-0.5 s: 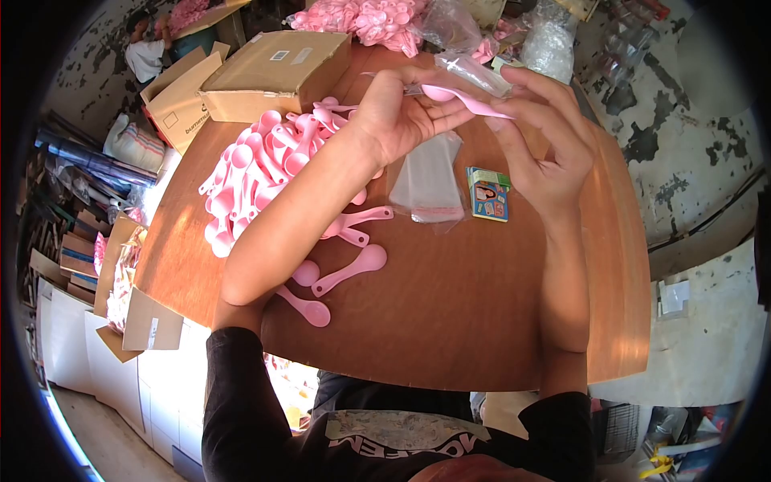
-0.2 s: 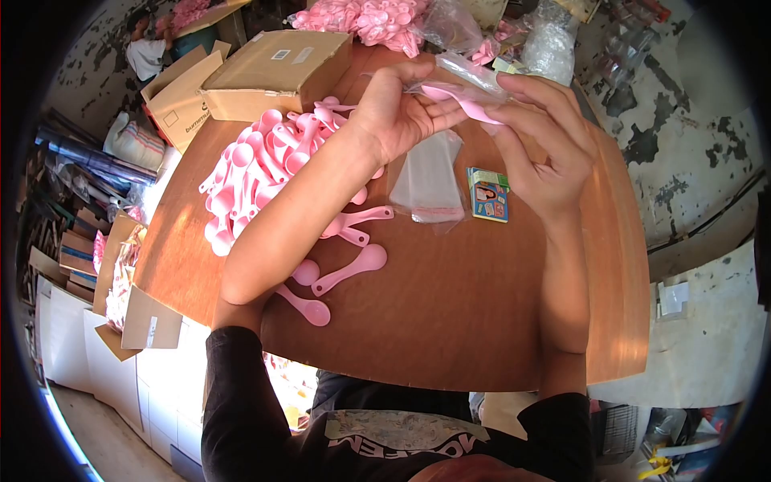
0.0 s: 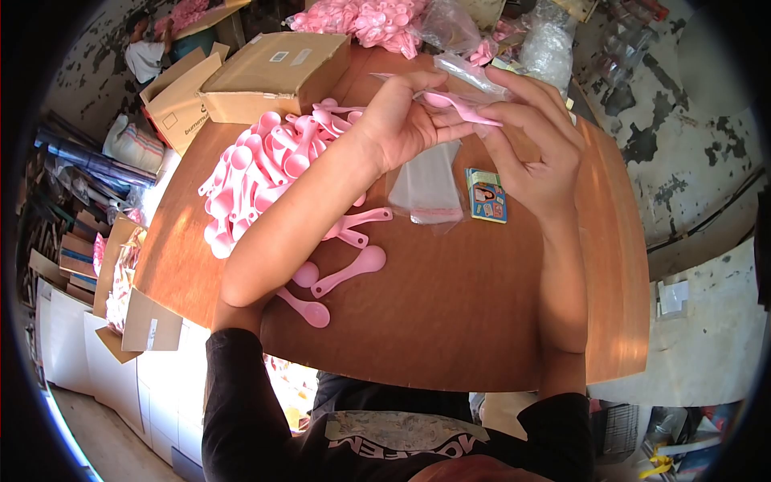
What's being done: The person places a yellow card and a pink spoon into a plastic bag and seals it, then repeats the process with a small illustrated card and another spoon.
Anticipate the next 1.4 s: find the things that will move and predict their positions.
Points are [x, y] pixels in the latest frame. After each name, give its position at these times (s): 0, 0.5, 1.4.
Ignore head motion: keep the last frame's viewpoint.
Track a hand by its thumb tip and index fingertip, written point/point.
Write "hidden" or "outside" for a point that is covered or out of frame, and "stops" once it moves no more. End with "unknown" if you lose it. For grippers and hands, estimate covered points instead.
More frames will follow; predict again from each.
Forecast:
pink plastic spoon: [459, 108] [555, 105] [469, 165]
clear plastic bag: [441, 96] [525, 109] [472, 170]
yellow card: hidden [490, 106] [453, 197]
left hand: [440, 71]/[466, 91] [384, 58]/[381, 57] [492, 131]/[497, 132]
right hand: [488, 121]/[488, 111] [584, 118]/[590, 88] [525, 119]/[526, 88]

